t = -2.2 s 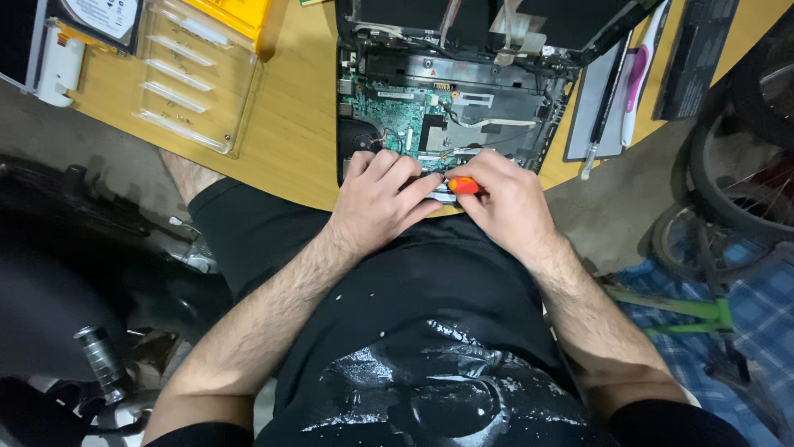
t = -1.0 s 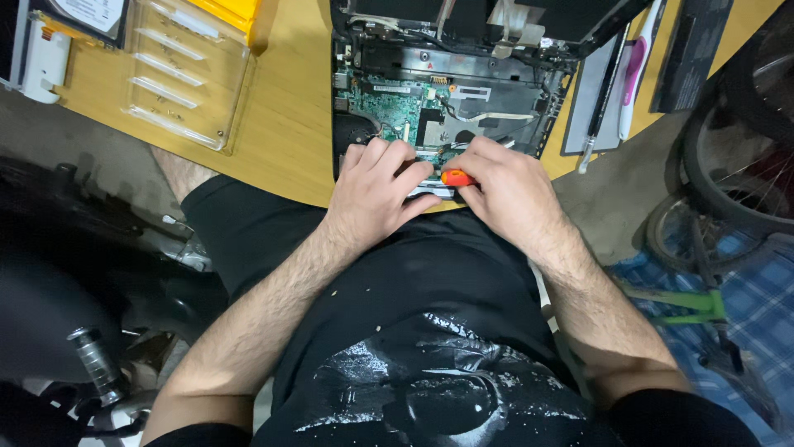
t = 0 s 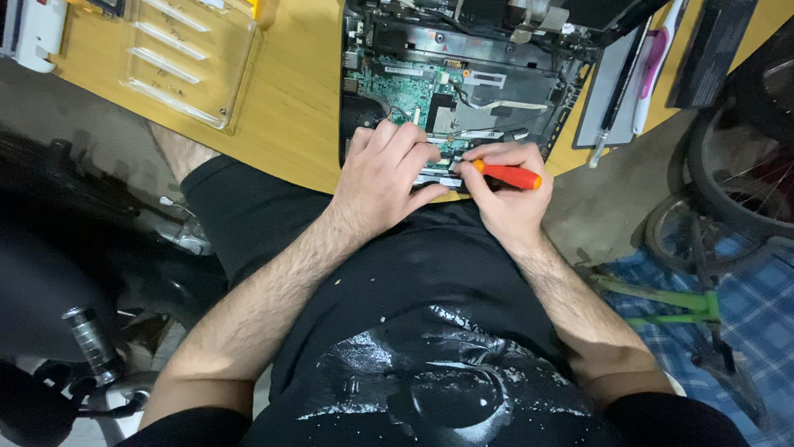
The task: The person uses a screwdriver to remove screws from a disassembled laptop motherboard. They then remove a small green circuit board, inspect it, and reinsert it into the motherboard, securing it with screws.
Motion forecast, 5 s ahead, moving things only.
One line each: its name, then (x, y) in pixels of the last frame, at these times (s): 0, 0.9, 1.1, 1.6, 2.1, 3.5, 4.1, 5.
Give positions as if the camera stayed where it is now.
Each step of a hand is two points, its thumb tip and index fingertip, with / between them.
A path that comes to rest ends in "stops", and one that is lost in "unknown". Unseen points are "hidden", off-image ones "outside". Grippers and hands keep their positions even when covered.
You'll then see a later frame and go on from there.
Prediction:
orange-red screwdriver: (496, 173) (494, 176) (493, 178) (491, 185) (498, 195) (545, 201) (619, 169) (593, 130)
open disassembled black laptop: (466, 45) (466, 45) (466, 45) (463, 45) (476, 43) (479, 33) (479, 33) (485, 35)
left hand: (453, 190)/(434, 156) (451, 189)/(438, 154) (450, 189)/(438, 156) (451, 191)/(438, 153) (458, 206)/(435, 168) (454, 124)/(460, 116) (485, 117)/(471, 129) (484, 133)/(478, 131)
right hand: (461, 162)/(489, 165) (460, 162)/(485, 168) (462, 161)/(486, 169) (460, 164)/(481, 175) (470, 174)/(489, 186) (528, 200)/(522, 195) (609, 158)/(586, 159) (556, 132)/(576, 126)

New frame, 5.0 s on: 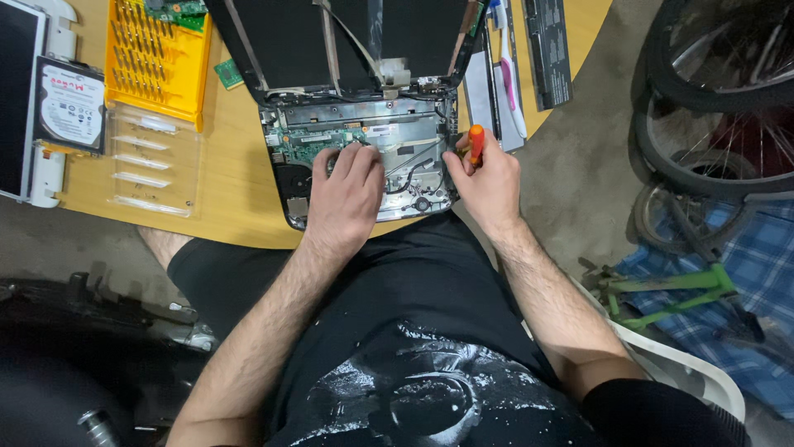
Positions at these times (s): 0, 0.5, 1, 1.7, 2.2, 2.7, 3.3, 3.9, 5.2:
orange-red screwdriver: (475, 145) (475, 144) (443, 162) (439, 169) (431, 170) (434, 168) (442, 240) (428, 240) (331, 201)
small green RAM module: (228, 73) (228, 73) (228, 73) (228, 73) (228, 73) (228, 73) (228, 73) (228, 73) (253, 75)
left hand: (382, 169)/(378, 169) (378, 168)/(371, 174) (367, 160)/(355, 164) (362, 152)/(351, 151) (353, 150)/(344, 152) (336, 174)/(331, 174) (401, 237)/(410, 238) (398, 254)/(398, 254) (239, 99)/(233, 95)
right hand: (449, 154)/(461, 146) (448, 154)/(461, 145) (446, 166)/(440, 147) (448, 170)/(442, 147) (449, 181)/(435, 149) (449, 181)/(434, 151) (411, 248)/(411, 247) (425, 251)/(426, 246) (303, 209)/(298, 202)

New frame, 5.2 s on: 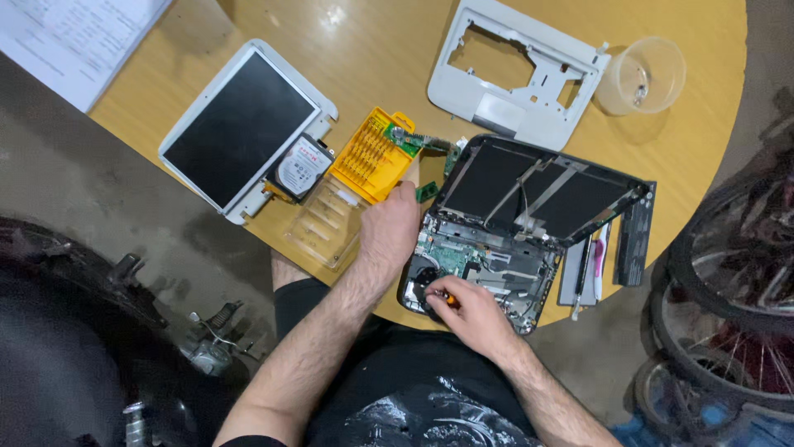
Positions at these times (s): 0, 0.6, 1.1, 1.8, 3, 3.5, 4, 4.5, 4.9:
orange-red screwdriver: (449, 299) (521, 291) (528, 287) stops
small green RAM module: (427, 191) (416, 271) (454, 297) (448, 284) (451, 261) stops
left hand: (410, 203)/(408, 199) (416, 290)/(404, 271) (458, 307)/(449, 301) (451, 293)/(443, 284) (435, 265)/(440, 260) (438, 262)/(443, 258) (439, 259)/(439, 259) (438, 259)/(437, 258) (434, 258)/(425, 222)
right hand: (430, 300)/(427, 292) (512, 292)/(515, 280) (469, 310)/(468, 299) (457, 302)/(460, 294) (464, 272)/(465, 267) (465, 269)/(466, 265) (463, 268)/(469, 268) (462, 268)/(469, 267) (461, 267)/(466, 254)

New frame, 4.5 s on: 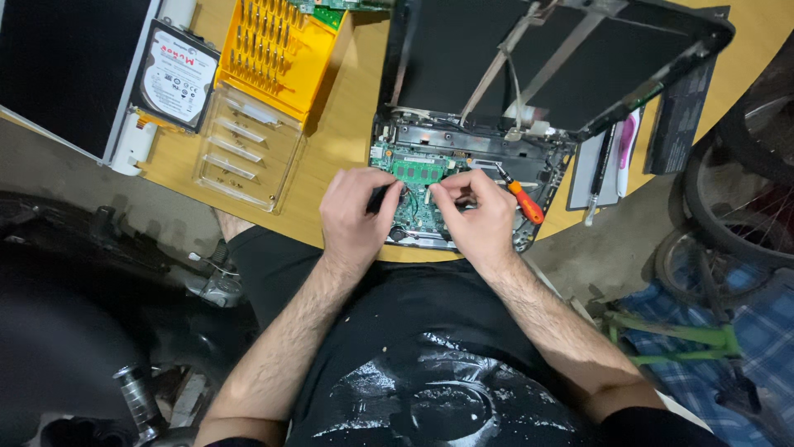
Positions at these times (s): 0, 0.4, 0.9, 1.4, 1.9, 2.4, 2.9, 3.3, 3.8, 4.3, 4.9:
left hand: (399, 180)/(395, 181) (396, 179)/(370, 133) (397, 180)/(370, 128) (402, 178)/(371, 126) (402, 178)/(371, 128) (398, 181)/(368, 130) (399, 181)/(362, 136) (408, 208)/(389, 167) (405, 215)/(391, 171) (400, 219)/(390, 178) (399, 224)/(391, 180)
right hand: (436, 185)/(444, 183) (433, 185)/(438, 167) (431, 182)/(434, 163) (432, 181)/(438, 163) (438, 196)/(445, 180) (415, 191)/(390, 174) (447, 190)/(436, 170) (447, 230)/(449, 183) (441, 231)/(443, 180) (445, 222)/(444, 179) (447, 221)/(444, 180)

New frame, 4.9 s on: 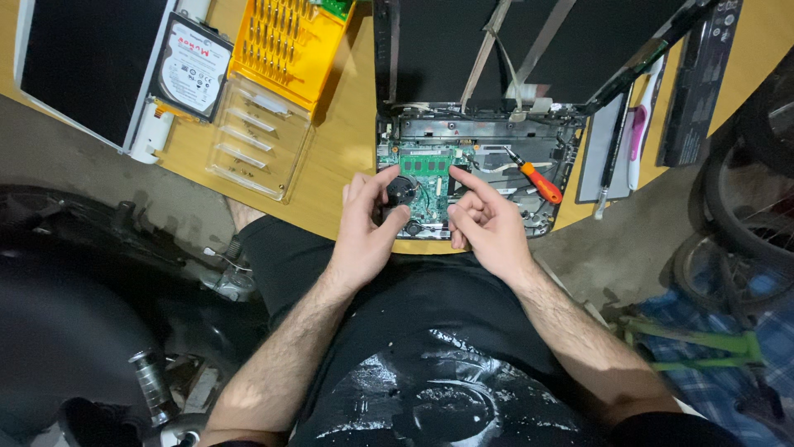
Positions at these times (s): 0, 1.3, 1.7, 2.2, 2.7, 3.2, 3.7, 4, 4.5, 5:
orange-red screwdriver: (536, 178) (536, 178) (534, 188) (534, 188) (533, 197) (533, 197) (529, 190) (526, 187) (493, 169) (439, 132)
left hand: (405, 213)/(398, 170) (371, 191)/(361, 175) (462, 164)/(448, 150) (455, 159)/(436, 151) (391, 206)/(382, 226) (394, 136)/(394, 130) (387, 136)/(385, 139) (388, 136)/(361, 112) (395, 133)/(380, 95) (391, 134)/(380, 94)
right hand: (453, 211)/(450, 170) (528, 216)/(535, 202) (524, 185)/(534, 174) (522, 182)/(533, 175) (507, 217)/(516, 237) (440, 202)/(438, 192) (493, 157)/(494, 155) (524, 198)/(531, 179) (484, 170)/(487, 159) (413, 129)/(438, 127)

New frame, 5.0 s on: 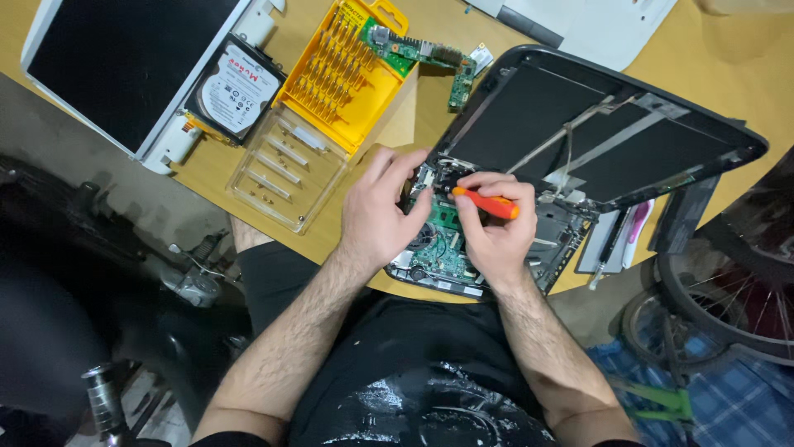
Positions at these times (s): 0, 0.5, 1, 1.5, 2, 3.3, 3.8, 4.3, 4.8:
right hand: (456, 192)/(481, 195) (456, 191)/(480, 196) (459, 192)/(483, 197) (452, 197)/(472, 203) (452, 196)/(470, 205) (455, 197)/(474, 204) (452, 197)/(473, 203) (458, 190)/(490, 197) (458, 194)/(494, 205)

